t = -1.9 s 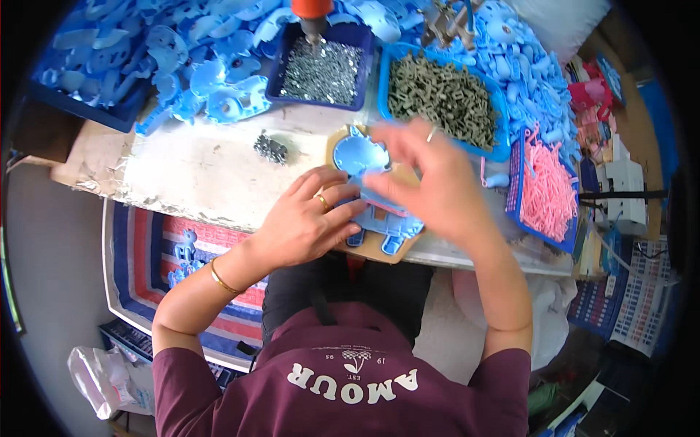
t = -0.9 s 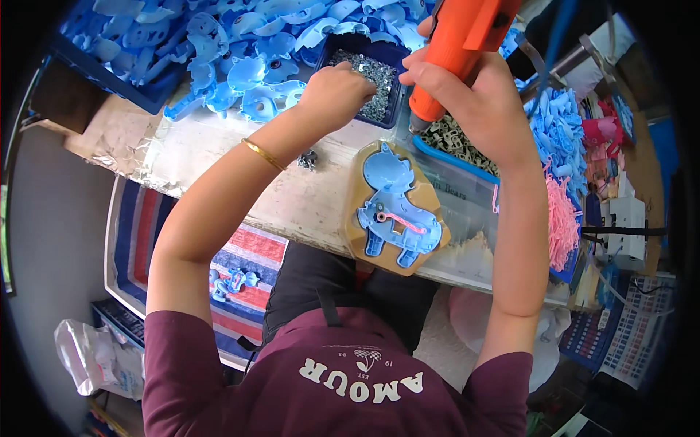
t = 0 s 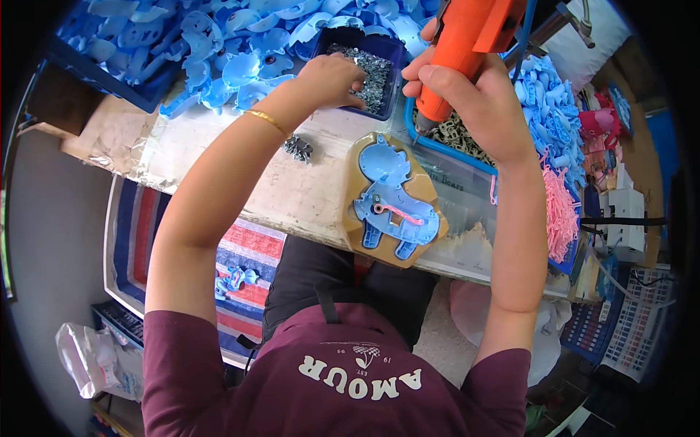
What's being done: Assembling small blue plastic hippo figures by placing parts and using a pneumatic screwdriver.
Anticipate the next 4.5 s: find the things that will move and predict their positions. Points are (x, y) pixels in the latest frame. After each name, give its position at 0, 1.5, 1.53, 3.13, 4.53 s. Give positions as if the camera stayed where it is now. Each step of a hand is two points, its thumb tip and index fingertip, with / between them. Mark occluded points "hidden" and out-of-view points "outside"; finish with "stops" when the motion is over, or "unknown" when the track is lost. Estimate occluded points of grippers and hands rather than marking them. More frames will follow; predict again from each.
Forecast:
orange electric screwdriver: (462, 49) (522, 123) (522, 125) (298, 40) (298, 40)
black and silver pneumatic screwdriver: (558, 20) hidden hidden (489, 48) (530, 86)
blue hippo shell with pink lever: (392, 197) (392, 197) (392, 197) (392, 197) (391, 213)
left hand: (360, 106)/(351, 90) (410, 224)/(410, 200) (408, 225)/(409, 199) (375, 238)/(395, 216) (352, 251)/(362, 241)
right hand: (426, 72)/(417, 45) (457, 159)/(447, 118) (452, 168)/(445, 126) unknown

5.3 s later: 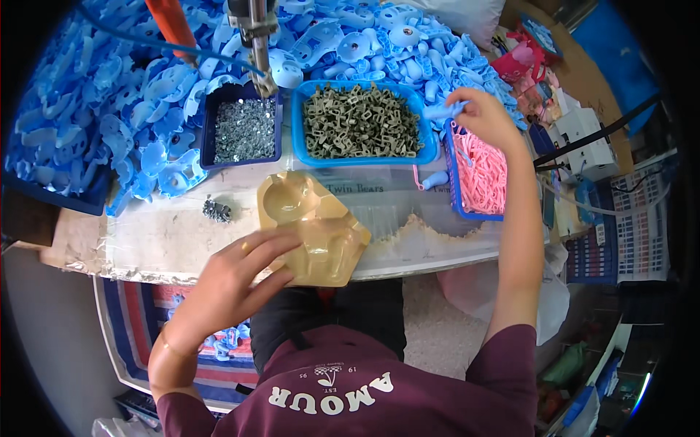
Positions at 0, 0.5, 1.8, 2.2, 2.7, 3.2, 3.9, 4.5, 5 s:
blue hippo body shell: (175, 172) (175, 172) (175, 172) (175, 172) (175, 172) (175, 172) (297, 232) (313, 225) (310, 224)
small blue leg piece: (441, 111) (337, 235) (320, 253) (324, 257) (339, 244) (299, 269) stops
small blue leg piece: hidden hidden hidden (462, 90) (349, 222) (337, 265) stops
left hand: (292, 278)/(297, 241) (324, 259)/(337, 230) (308, 281)/(322, 258) (315, 285)/(330, 262) (337, 287)/(345, 260) (179, 207)/(175, 193) (282, 285)/(300, 263) (331, 260)/(329, 218) (329, 259)/(326, 220)
right hand: (459, 121)/(446, 109) (439, 113)/(434, 100) (450, 101)/(449, 91) (466, 76)/(465, 80) (347, 220)/(338, 192) (302, 244)/(302, 228) (350, 217)/(349, 204) (353, 259)/(345, 219) (376, 181)/(376, 166)

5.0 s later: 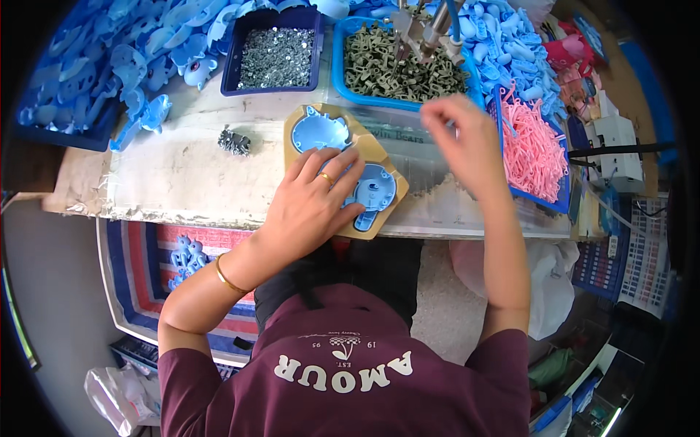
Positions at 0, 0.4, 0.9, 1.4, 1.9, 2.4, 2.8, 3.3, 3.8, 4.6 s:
pink plastic lever: hidden hidden hidden hidden (519, 143) (436, 166) (390, 171) (370, 190) (338, 184) (355, 182)
small olive plastic clip: hidden hidden (448, 85) (398, 163) (380, 175) (370, 173) (366, 173) (358, 192) hidden hidden
left hand: (358, 208)/(362, 164) (357, 209)/(361, 164) (355, 208)/(362, 163) (390, 174)/(398, 148) (371, 176)/(373, 167) (368, 156)/(368, 163) (362, 153)/(367, 162) (360, 169)/(365, 170) (298, 156)/(303, 145) (324, 212)/(333, 184)
right hand: (423, 131)/(424, 116) (446, 91)/(447, 83) (451, 93)/(446, 83) (401, 161)/(382, 161) (511, 142)/(522, 136) (454, 163)/(469, 157) (395, 176)/(407, 170) (370, 200)/(369, 187) (340, 187)/(344, 181) (370, 189)/(372, 180)

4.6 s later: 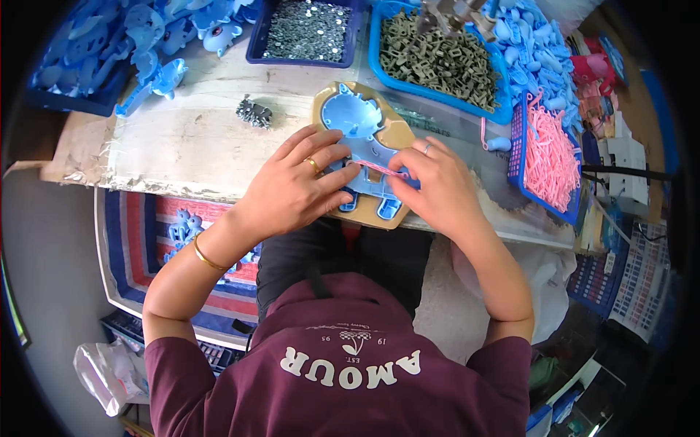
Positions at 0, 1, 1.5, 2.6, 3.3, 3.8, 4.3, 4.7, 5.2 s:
orange electric screwdriver: hidden outside outside (507, 30) (523, 53) (494, 80) (489, 88) (444, 28) hidden
left hand: (343, 197)/(356, 169) (277, 80)/(273, 78) (313, 59)/(299, 49) (383, 156)/(379, 142) (397, 184)/(393, 161) (384, 197)/(386, 175) (386, 196)/(385, 175) (360, 192)/(365, 169) (352, 202)/(372, 171)
right hand: (393, 178)/(396, 169) outside outside (404, 61)/(392, 11) (422, 104)/(408, 78) (427, 119)/(418, 84) (427, 120)/(424, 96) (476, 21)/outside unknown

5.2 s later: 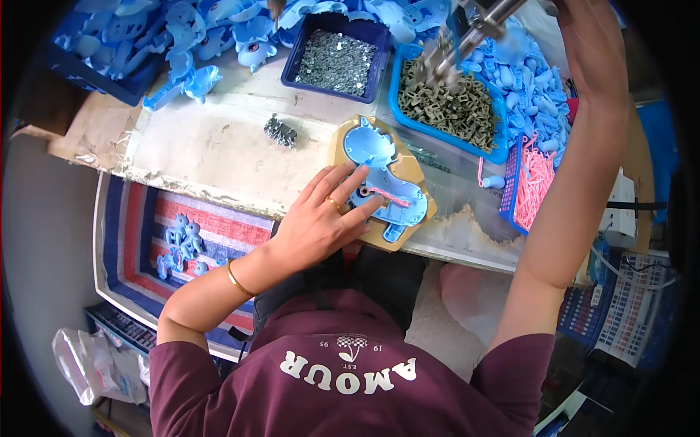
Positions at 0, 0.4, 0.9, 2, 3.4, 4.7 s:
black and silver pneumatic screwdriver: hidden (483, 101) (504, 100) outside stops
small blue leg piece: hidden hidden hidden hidden (411, 212) (358, 213)
left hand: (358, 224)/(380, 198) (362, 227)/(371, 201) (364, 225)/(375, 199) (298, 245)/(310, 210) (365, 242)/(393, 219) (265, 161)/(268, 140)

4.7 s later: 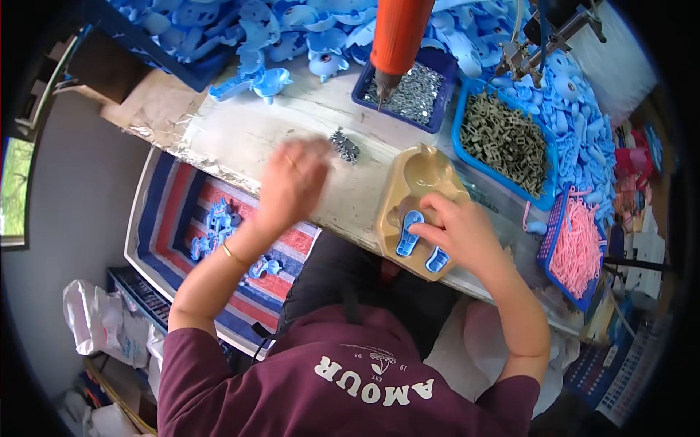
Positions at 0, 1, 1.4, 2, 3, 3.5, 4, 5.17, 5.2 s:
blue hippo body shell: hidden (453, 192) (431, 208) stops
light blue plastic lever: hidden hidden hidden hidden hidden hidden (570, 229) (449, 217) (449, 219)
small olive plastic clip: hidden hidden hidden hidden (502, 178) (454, 225) (441, 226) (433, 214) (433, 215)
left hand: (323, 171)/(330, 151) (359, 193)/(367, 157) (399, 245)/(419, 192) (429, 249)/(450, 209) (446, 238)/(469, 195) (447, 233)/(457, 218) (446, 212)/(449, 208) (436, 195)/(435, 201) (435, 198)/(435, 203)
right hand: (416, 228)/(424, 210) (452, 244)/(468, 223) (436, 257)/(443, 222) (444, 257)/(461, 220) (507, 181)/(503, 185) (565, 210)/(567, 211) (575, 231)/(572, 229) (463, 231)/(461, 219) (462, 232)/(461, 218)

